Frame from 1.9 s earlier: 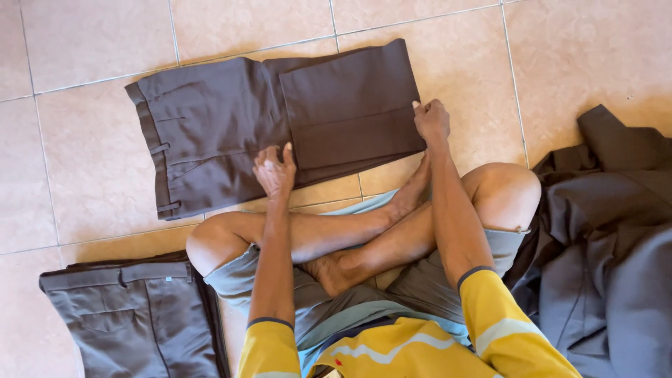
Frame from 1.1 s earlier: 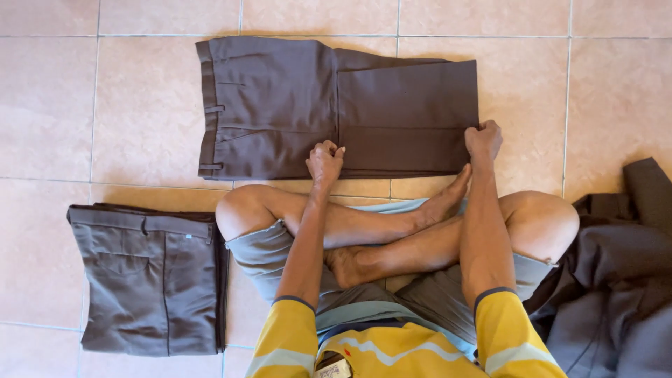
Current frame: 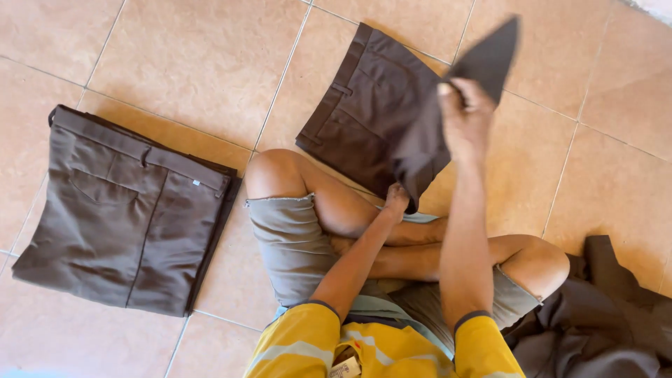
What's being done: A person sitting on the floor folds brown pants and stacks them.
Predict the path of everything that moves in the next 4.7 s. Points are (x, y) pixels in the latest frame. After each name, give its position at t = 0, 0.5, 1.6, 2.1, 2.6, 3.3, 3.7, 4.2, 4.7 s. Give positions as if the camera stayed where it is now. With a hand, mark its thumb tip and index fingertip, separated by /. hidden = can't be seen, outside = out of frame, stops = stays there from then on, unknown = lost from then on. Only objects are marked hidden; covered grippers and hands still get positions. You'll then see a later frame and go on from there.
brown pants: (404, 116) (385, 117) (380, 111) (383, 110) (382, 111) (386, 110) (383, 107) (389, 109) (401, 75)
left hand: (411, 190)/(411, 186) (409, 181)/(403, 180) (416, 188)/(400, 149) (416, 184)/(398, 146) (418, 185)/(401, 146) (418, 186)/(400, 149) (386, 180)/(387, 155) (331, 118)/(314, 108) (390, 32)/(404, 14)
right hand: (441, 88)/(446, 82) (432, 172)/(441, 174) (439, 97)/(437, 97) (438, 94)/(446, 83) (462, 97)/(459, 95) (471, 113)/(491, 100) (406, 160)/(427, 147) (402, 159)/(426, 145) (423, 155)/(431, 146)

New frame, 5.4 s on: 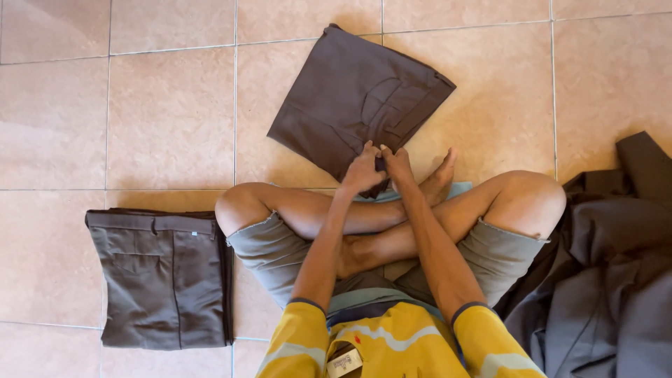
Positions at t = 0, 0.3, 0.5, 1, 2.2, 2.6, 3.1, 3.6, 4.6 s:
brown pants: (362, 105) (368, 112) (371, 109) (358, 108) (352, 106) (352, 107) (344, 108) (323, 117) (316, 119)
left hand: (383, 174)/(377, 158) (299, 137)/(287, 132) (305, 149)/(293, 146) (338, 187)/(335, 188) (270, 125)/(267, 123) (263, 126)/(264, 125) (296, 138)/(278, 135) (305, 134)/(285, 123) (307, 135)/(281, 121)
right hand: (381, 147)/(387, 152) (402, 141)/(428, 142) (416, 138)/(431, 129) (409, 130)/(411, 106) (364, 160)/(369, 137) (363, 160)/(369, 138) (351, 170)/(357, 152) (391, 152)/(402, 157) (333, 145)/(345, 112)

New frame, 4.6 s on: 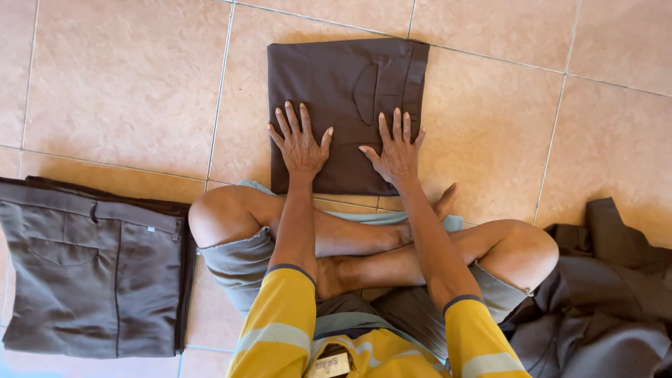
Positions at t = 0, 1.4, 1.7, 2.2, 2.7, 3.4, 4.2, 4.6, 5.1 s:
brown pants: (346, 113) (364, 117) (365, 118) (369, 119) (370, 116) (366, 143) (2, 299) (79, 260) (59, 266)
left hand: (332, 129)/(303, 106) (307, 129)/(282, 125) (303, 121)/(278, 122) (308, 125)/(285, 124) (312, 129)/(286, 126) (297, 166)/(300, 156) outside (103, 318)/(103, 331) (145, 288)/(97, 313)
right hand: (361, 147)/(382, 113) (408, 139)/(433, 137) (415, 137)/(437, 143) (418, 138)/(432, 148) (413, 140)/(433, 146) (430, 133)/(434, 119) (23, 224)/(18, 201) (148, 199)/(149, 188) (114, 242)/(100, 210)

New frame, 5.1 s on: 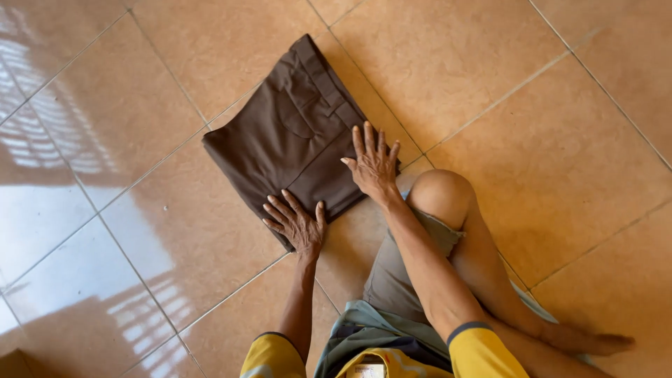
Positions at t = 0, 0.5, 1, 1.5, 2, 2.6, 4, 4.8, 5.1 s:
brown pants: (299, 142) (264, 151) stops
brown pants: hidden hidden hidden outside outside outside outside (585, 327) (547, 208)
left hand: (321, 203)/(285, 191) (333, 214)/(292, 203) (559, 250)/(562, 198) outside outside outside outside (512, 325)/(532, 306) (494, 193)/(463, 153)
right hand: (345, 158)/(356, 129) (361, 149)/(389, 117) outside outside outside outside outside (653, 297)/outside (542, 266)/(593, 273)

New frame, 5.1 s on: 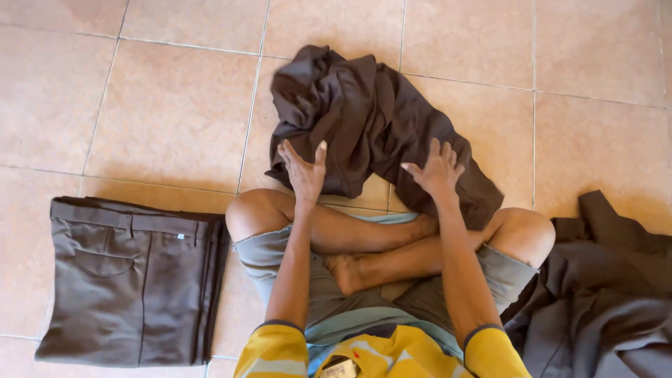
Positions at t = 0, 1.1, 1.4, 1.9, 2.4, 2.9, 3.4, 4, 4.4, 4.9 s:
brown pants: (373, 126) (349, 155) (359, 148) (324, 128) (295, 118) (342, 136) (371, 152) (364, 143) (360, 146) (366, 144)
left hand: (330, 148)/(290, 141) (321, 92)/(320, 49) (352, 87)/(309, 63) (315, 180)/(314, 174) (344, 173)/(341, 160) (359, 173)/(326, 165) (322, 127)/(317, 128) (299, 169)/(295, 155) (359, 163)/(348, 131) (378, 181)/(352, 157)
right hand: (405, 162)/(434, 139) (416, 170)/(443, 179) (429, 167)/(436, 167) (370, 206)/(360, 209) (383, 182)/(392, 172) (397, 177)/(394, 160) (468, 179)/(461, 168) (409, 195)/(403, 185) (396, 193)/(396, 196) (383, 180)/(387, 173)

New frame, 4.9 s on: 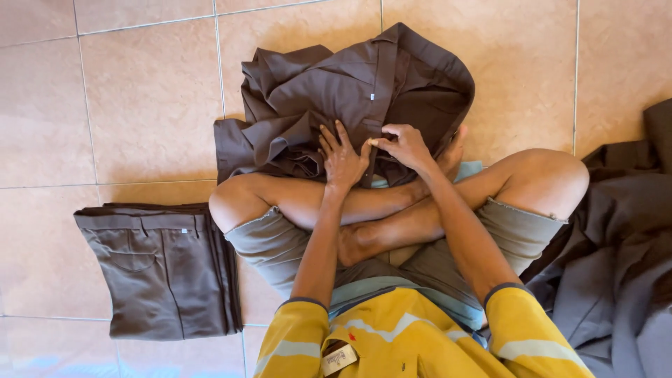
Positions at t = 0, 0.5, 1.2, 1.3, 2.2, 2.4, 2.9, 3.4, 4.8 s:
brown pants: (352, 105) (350, 107) (349, 109) (349, 114) (335, 117) (332, 117) (325, 116) (348, 112) (312, 98)
left hand: (371, 145)/(338, 123) (373, 138)/(341, 108) (382, 140)/(382, 130) (358, 127)/(358, 122) (256, 122)/(257, 125) (253, 120)/(255, 124) (254, 76)/(262, 71) (391, 119)/(396, 109) (301, 84)/(288, 79)
right hand: (373, 144)/(380, 133) (403, 121)/(404, 103) (392, 140)/(385, 125) (396, 130)/(389, 112) (418, 177)/(409, 163) (417, 166)/(411, 147) (411, 138)/(403, 140) (407, 144)/(402, 137) (302, 174)/(310, 152)

